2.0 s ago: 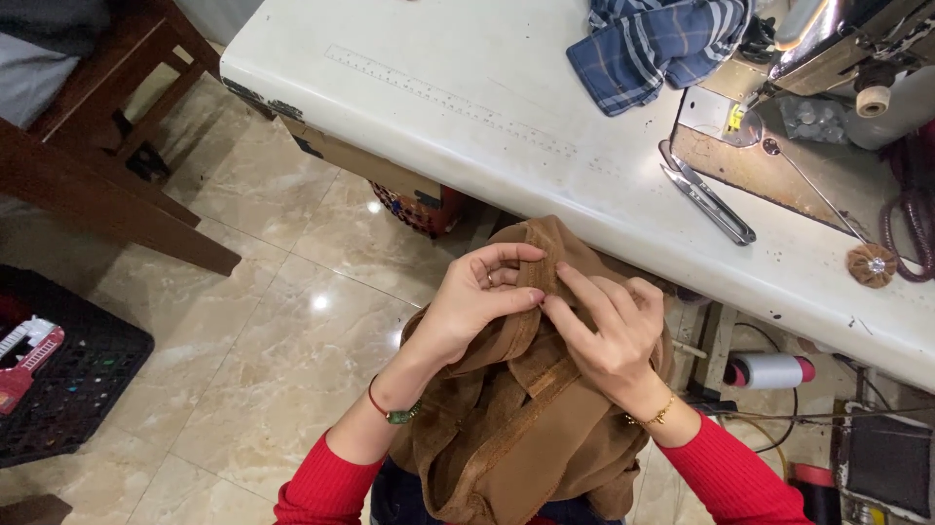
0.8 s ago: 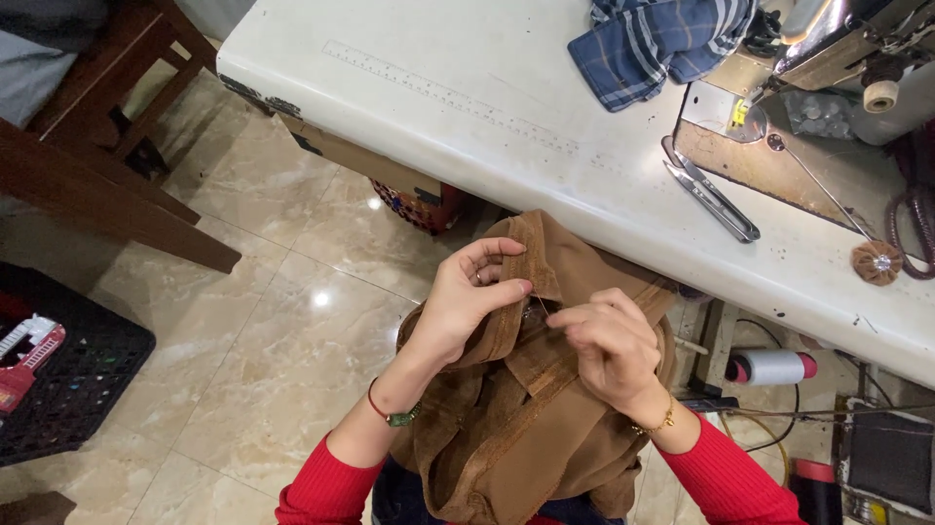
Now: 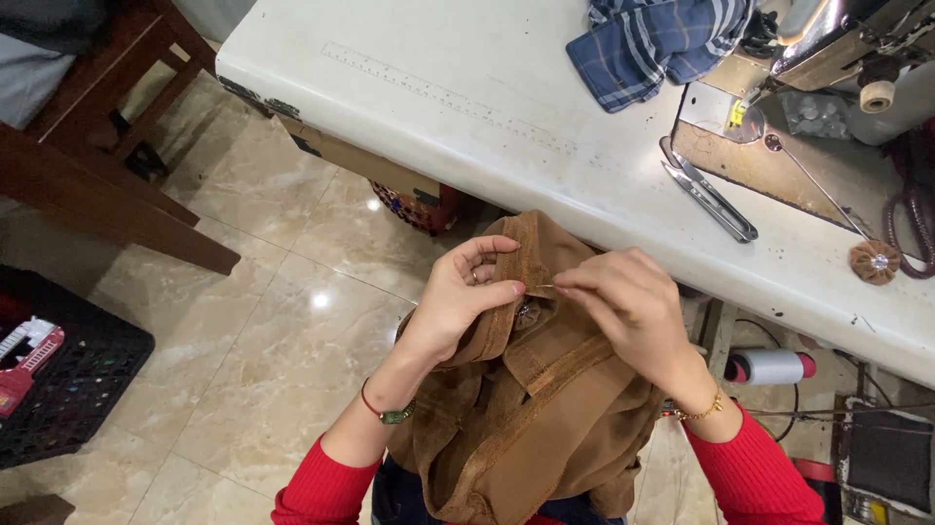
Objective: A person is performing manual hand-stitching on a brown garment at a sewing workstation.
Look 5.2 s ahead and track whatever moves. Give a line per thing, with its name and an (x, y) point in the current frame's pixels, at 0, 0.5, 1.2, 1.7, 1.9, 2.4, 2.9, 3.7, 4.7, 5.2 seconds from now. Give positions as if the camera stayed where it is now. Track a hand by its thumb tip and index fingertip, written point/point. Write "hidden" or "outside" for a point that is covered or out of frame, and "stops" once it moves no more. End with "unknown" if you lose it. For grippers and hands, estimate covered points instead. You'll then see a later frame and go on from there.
right hand: (565, 284)/(558, 279) (557, 290)/(554, 286) (551, 287)/(542, 285) (545, 287)/(540, 282) (546, 286)/(540, 282) (543, 282)/(535, 277) (543, 281)/(544, 266) (533, 290)/(533, 290) (591, 246)/(588, 231) (554, 287)/(545, 281)

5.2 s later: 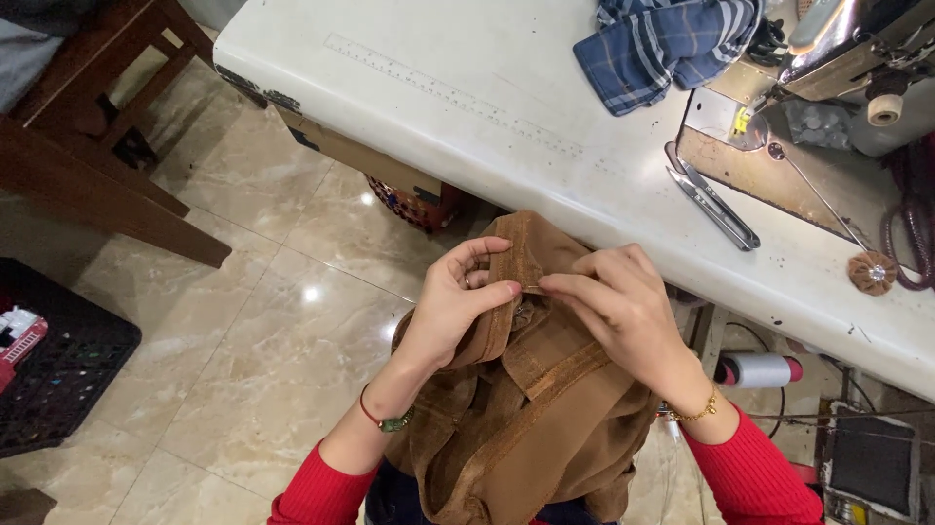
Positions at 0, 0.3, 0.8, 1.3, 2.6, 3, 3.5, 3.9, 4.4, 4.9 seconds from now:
sewing needle with thread: (530, 286) (529, 285) (531, 288) (529, 290) hidden hidden hidden hidden (604, 225) (602, 227)
left hand: (513, 291)/(501, 250) (514, 292)/(502, 249) (522, 293)/(509, 247) (521, 292)/(508, 246) (527, 289)/(512, 240) (516, 281)/(513, 241) (522, 284)/(520, 243) (518, 282)/(519, 242) (520, 284)/(510, 237) (521, 283)/(512, 241)
right hand: (556, 290)/(547, 284) (551, 288)/(546, 283) (550, 289)/(539, 284) (550, 290)/(537, 283) (541, 289)/(540, 276) (560, 279)/(557, 272) (558, 276)/(557, 277) (562, 280)/(560, 285) (620, 224)/(656, 205) (619, 223)/(654, 212)

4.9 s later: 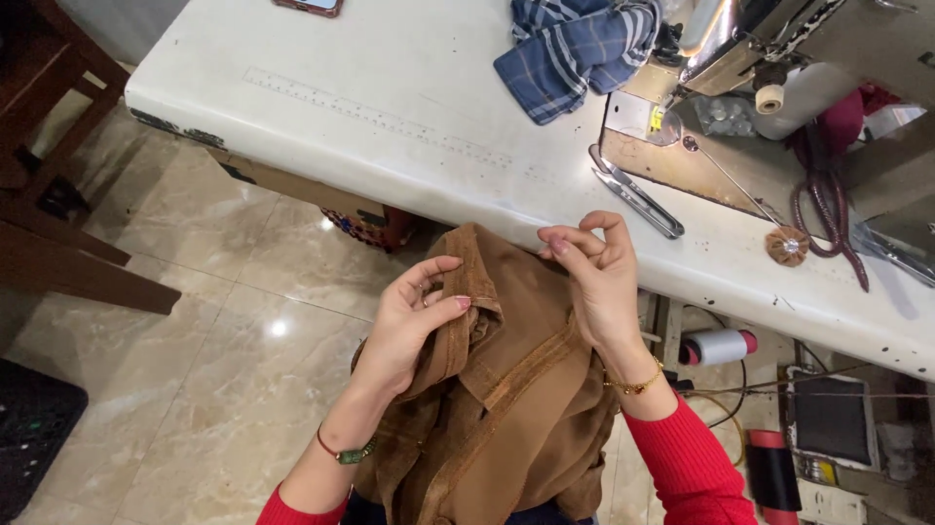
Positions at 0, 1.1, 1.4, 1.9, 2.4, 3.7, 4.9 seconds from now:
sewing needle with thread: (541, 245) (534, 250) (536, 249) (525, 274) hidden (546, 264) (512, 261)
right hand: (556, 240)/(587, 225) (551, 246)/(580, 230) (551, 247)/(581, 233) (530, 274)/(542, 262) (476, 302)/(475, 303) (555, 260)/(554, 261) (515, 260)/(523, 254)

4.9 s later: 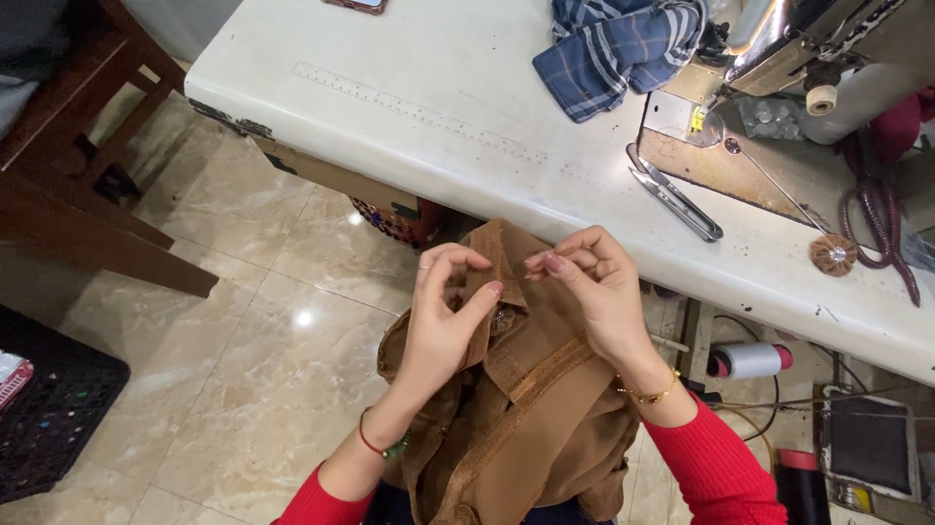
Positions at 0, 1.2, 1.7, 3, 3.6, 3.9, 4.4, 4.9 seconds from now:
sewing needle with thread: (546, 257) (541, 262) (531, 283) (506, 298) (507, 297) (506, 291) (519, 292) (526, 289)
left hand: (499, 287)/(486, 267) (506, 313)/(501, 317) (486, 301)/(449, 263) (493, 300)/(489, 283) (499, 296)/(497, 276) (498, 289)/(497, 269) (507, 292)/(506, 273) (515, 292)/(511, 275)
right hand: (550, 256)/(558, 250) (546, 264)/(553, 259) (534, 283)/(534, 275) (532, 300)/(522, 300) (521, 297)/(516, 293) (518, 291)/(515, 288) (528, 293)/(525, 282) (537, 285)/(535, 289)

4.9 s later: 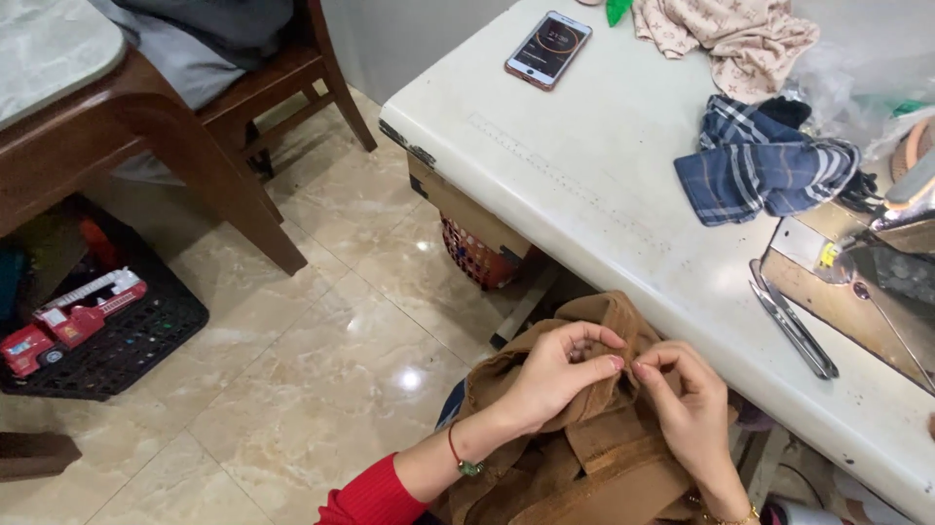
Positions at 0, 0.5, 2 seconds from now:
sewing needle with thread: (630, 365) hidden (646, 344)
right hand: (642, 365)/(637, 368) (640, 351)/(640, 353) (653, 336)/(650, 346)

